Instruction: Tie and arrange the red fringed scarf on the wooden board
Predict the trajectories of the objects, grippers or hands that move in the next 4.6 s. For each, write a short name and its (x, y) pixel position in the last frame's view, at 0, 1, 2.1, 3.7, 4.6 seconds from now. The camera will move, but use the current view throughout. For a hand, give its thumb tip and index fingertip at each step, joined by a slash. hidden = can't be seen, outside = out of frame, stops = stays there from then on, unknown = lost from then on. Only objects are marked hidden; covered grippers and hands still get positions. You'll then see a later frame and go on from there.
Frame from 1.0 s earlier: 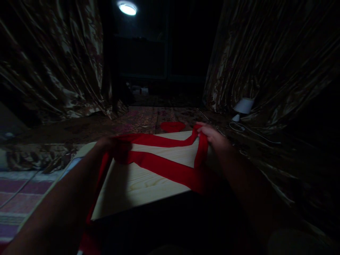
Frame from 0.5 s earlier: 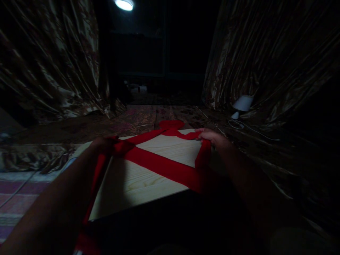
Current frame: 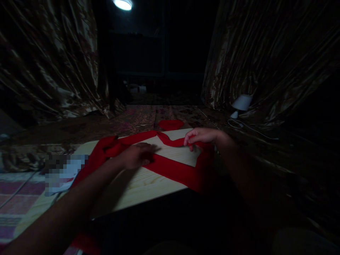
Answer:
red fringed scarf: (164, 165) (156, 162) (156, 161) (155, 158) (155, 155)
left hand: (147, 160)/(153, 148) (156, 160)/(152, 162) (150, 184)/(144, 172) (145, 158)/(142, 155) (148, 163)/(147, 159)
right hand: (189, 145)/(185, 144) (162, 173)/(161, 153) (164, 156)/(167, 152) (161, 159)/(165, 159) (193, 159)/(191, 161)

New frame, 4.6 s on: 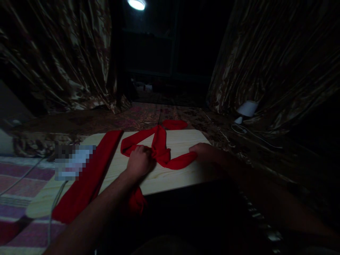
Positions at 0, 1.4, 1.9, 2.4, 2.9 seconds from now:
left hand: (152, 158)/(151, 155) (151, 166)/(157, 154) (170, 158)/(166, 143) (167, 150)/(169, 152) (170, 153)/(168, 154)
right hand: (196, 158)/(194, 160) (170, 152)/(166, 153) (173, 146)/(169, 142) unknown

